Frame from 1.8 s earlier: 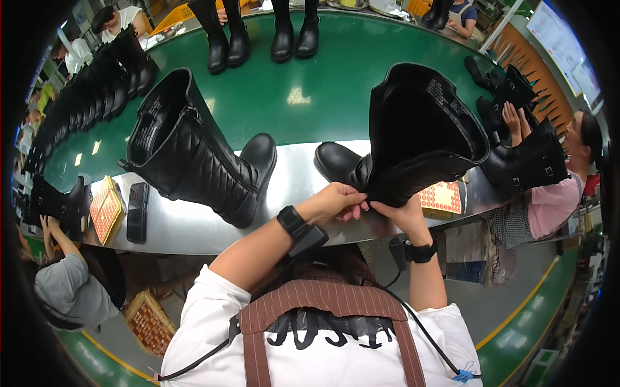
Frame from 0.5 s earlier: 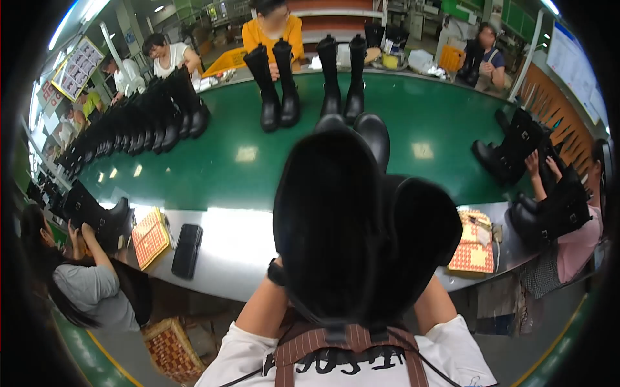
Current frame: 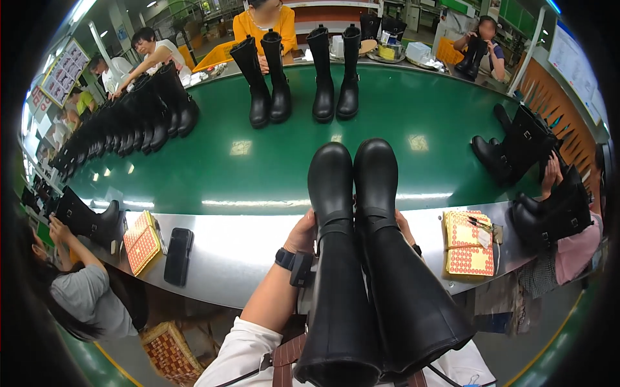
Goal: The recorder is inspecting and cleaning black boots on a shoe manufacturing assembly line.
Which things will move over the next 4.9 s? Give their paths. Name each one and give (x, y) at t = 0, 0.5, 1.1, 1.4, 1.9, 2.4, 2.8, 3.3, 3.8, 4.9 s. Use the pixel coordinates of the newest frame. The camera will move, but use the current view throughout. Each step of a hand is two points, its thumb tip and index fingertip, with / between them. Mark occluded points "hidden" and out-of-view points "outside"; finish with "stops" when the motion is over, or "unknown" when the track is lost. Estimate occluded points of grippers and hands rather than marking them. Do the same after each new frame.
tall black quilted boot (left foot): (336, 261) (382, 257) (356, 270) (349, 267) (331, 277) (302, 331) (335, 287) (372, 275) (261, 276) (270, 285)
tall black quilted boot (right foot): (397, 261) (428, 231) (404, 253) (399, 252) (396, 266) (396, 265) (443, 243) stops
left hand: (313, 210)/(335, 196) (327, 207)/(337, 189) (307, 193)/(327, 188) (316, 193)/(328, 185) (306, 198)/(333, 199) (325, 212)/(363, 229) (321, 203)/(361, 224) (296, 189)/(328, 187) (205, 258)/(202, 228) (238, 285)/(223, 263)
right hand: (391, 210)/(370, 196) (377, 189)/(361, 180) (361, 167)/(352, 158) (365, 175)/(356, 163) (389, 210)/(374, 191) (404, 240)/(406, 224) (451, 231)/(448, 229) (508, 223)/(506, 220) (508, 297)/(523, 282) (271, 294)/(279, 285)

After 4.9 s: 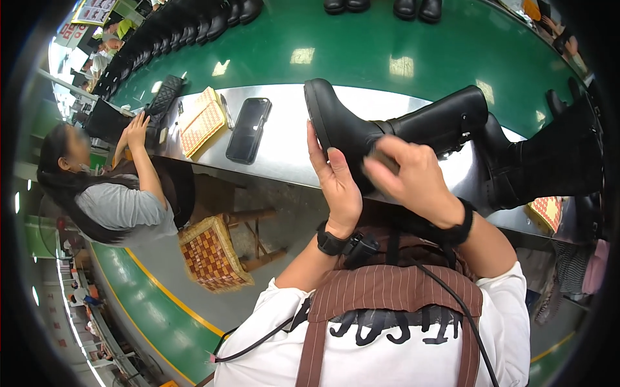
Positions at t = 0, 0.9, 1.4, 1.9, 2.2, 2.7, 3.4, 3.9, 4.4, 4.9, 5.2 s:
tall black quilted boot (left foot): (397, 131) (422, 65) (428, 78) (348, 89) (385, 147) (422, 22) (417, 21) (418, 30) (421, 29) (419, 21) (435, 19)
tall black quilted boot (right foot): (538, 164) (538, 164) (553, 159) (477, 142) (499, 141) (491, 24) (493, 23) (492, 32) (494, 36) (500, 28) (502, 32)
left hand: (330, 148)/(310, 124) (399, 94)/(428, 98) (435, 116)/(459, 131) (416, 84)/(443, 87) (413, 70)/(440, 69) (397, 68)/(420, 66) (397, 68)/(404, 64) (396, 66)/(407, 65) (400, 68)/(401, 64) (403, 69)/(398, 59) (411, 69)/(429, 63)
right hand: (370, 162)/(379, 155) (569, 201)/(569, 199) (514, 167)/(514, 155) (496, 99)/(478, 84) (494, 94)/(474, 79) (495, 101)/(473, 88) (497, 99)/(480, 87) (501, 97)/(484, 89) (502, 99)/(486, 91) (500, 103)/(487, 89) (497, 105)/(477, 91)

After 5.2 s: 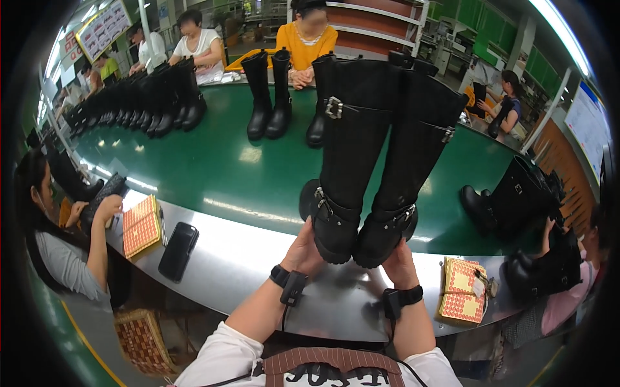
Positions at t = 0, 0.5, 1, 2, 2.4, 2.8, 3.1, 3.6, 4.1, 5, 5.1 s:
tall black quilted boot (left foot): (347, 160) (421, 226) (415, 180) (401, 116) stops
tall black quilted boot (right foot): (407, 169) (440, 274) (417, 182) (379, 109) stops
tall black quilted boot (left foot): (509, 201) (509, 201) (509, 201) (509, 201) (509, 201) (509, 201) (506, 199) (497, 206) (392, 228) (315, 215) (318, 213)
tall black quilted boot (right foot): hidden hidden hidden (534, 201) (534, 201) (534, 201) (528, 205) (520, 239) (487, 273) (492, 277) (492, 277)
left hand: (313, 218)/(333, 208) (364, 249)/(384, 247) (327, 228)/(340, 228) (330, 236)/(338, 237) (329, 233)/(335, 235) (327, 233)/(335, 235) (328, 234)/(336, 237) (395, 280)/(386, 226) (396, 281)/(357, 215) (314, 273)/(319, 242) (313, 277)/(320, 246)
right hand: (399, 237)/(385, 221) (407, 292)/(412, 236) (401, 207)/(407, 194) (385, 212)/(389, 195) (476, 201)/(486, 183) (527, 189)/(538, 184) (526, 189)/(536, 188) (513, 190)/(530, 185) (504, 253)/(515, 215) (493, 308)/(512, 291) (475, 312)/(497, 285)

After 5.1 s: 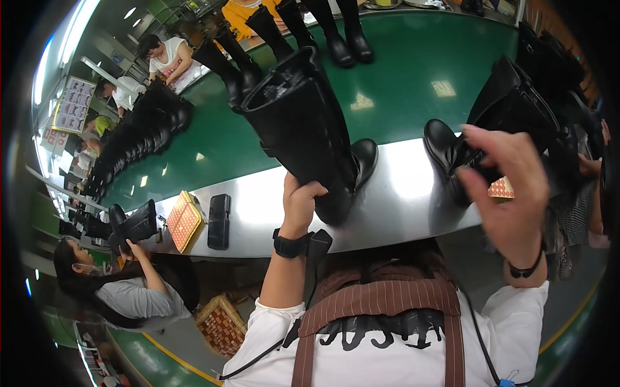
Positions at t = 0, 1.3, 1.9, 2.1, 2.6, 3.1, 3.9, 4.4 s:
tall black quilted boot (left foot): (310, 135) (316, 200) (296, 155) (294, 154) (297, 156) (312, 152) (285, 162) (274, 161)
left hand: (318, 190)/(314, 159) (301, 304)/(307, 296) (307, 177)/(197, 193) (334, 202)/(296, 185) (344, 211)/(333, 199) (351, 211)/(342, 197) (335, 200)/(316, 191) (343, 218)/(335, 216)
right hand: (470, 171)/(471, 126) (357, 135)/(345, 142) (367, 179)/(365, 169) (356, 200)/(358, 202) (347, 186)/(350, 206) (363, 129)/(363, 178) (454, 227)/(457, 220) (455, 186)/(465, 171)

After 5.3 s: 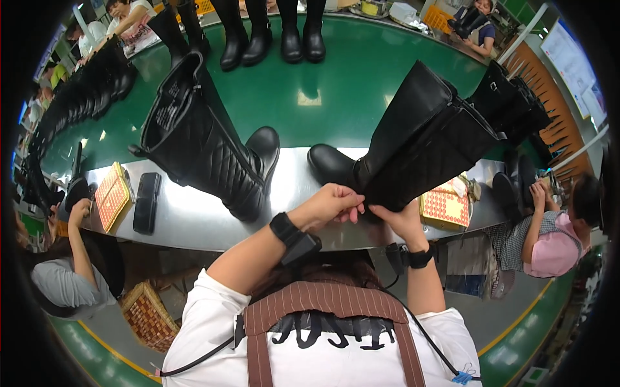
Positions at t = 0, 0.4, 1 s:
tall black quilted boot (right foot): (417, 145) (427, 142) (390, 143)
left hand: (364, 197)/(361, 212) (411, 149)/(408, 186) (246, 227)/(222, 204)
right hand: (373, 206)/(377, 193) (367, 210)/(374, 183) (357, 212)/(360, 181)

